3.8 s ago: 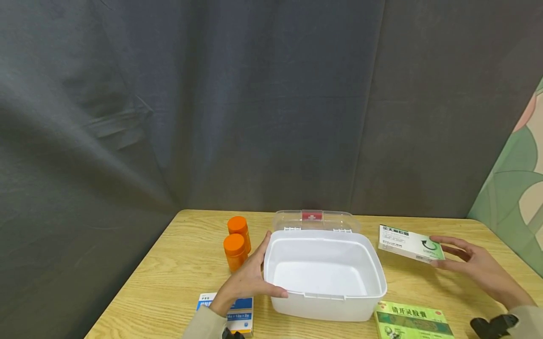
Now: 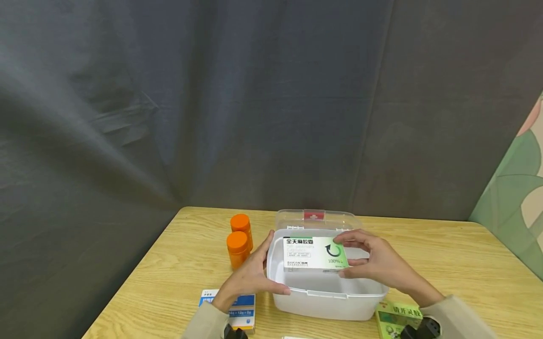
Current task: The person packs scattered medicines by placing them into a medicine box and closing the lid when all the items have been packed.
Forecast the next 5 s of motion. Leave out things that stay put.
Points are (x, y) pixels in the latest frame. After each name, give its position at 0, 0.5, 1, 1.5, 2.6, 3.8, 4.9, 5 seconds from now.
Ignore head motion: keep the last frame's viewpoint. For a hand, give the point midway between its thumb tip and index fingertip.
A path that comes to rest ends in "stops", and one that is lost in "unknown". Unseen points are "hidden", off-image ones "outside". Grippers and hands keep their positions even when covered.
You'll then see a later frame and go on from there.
white and green medicine carton: (315, 252) (306, 261) (304, 271) (302, 275) (302, 280) stops
right hand: (343, 257) (334, 268) (331, 277) (328, 281) (329, 286) (321, 269) (346, 260) (350, 260)

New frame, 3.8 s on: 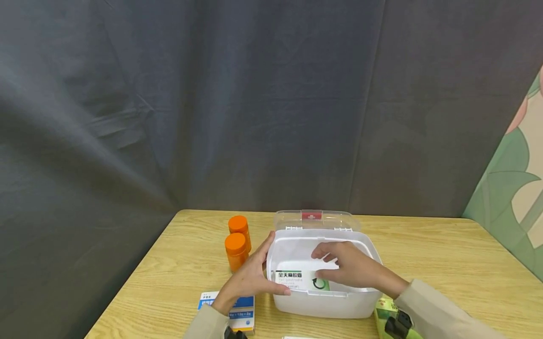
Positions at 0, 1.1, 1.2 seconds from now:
right hand: (319, 268) (344, 258) (347, 258)

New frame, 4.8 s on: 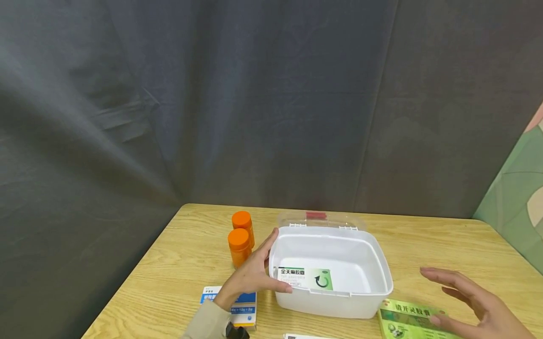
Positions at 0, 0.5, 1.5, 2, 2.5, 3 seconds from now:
right hand: (430, 290) (433, 299) (440, 318) (444, 322) stops

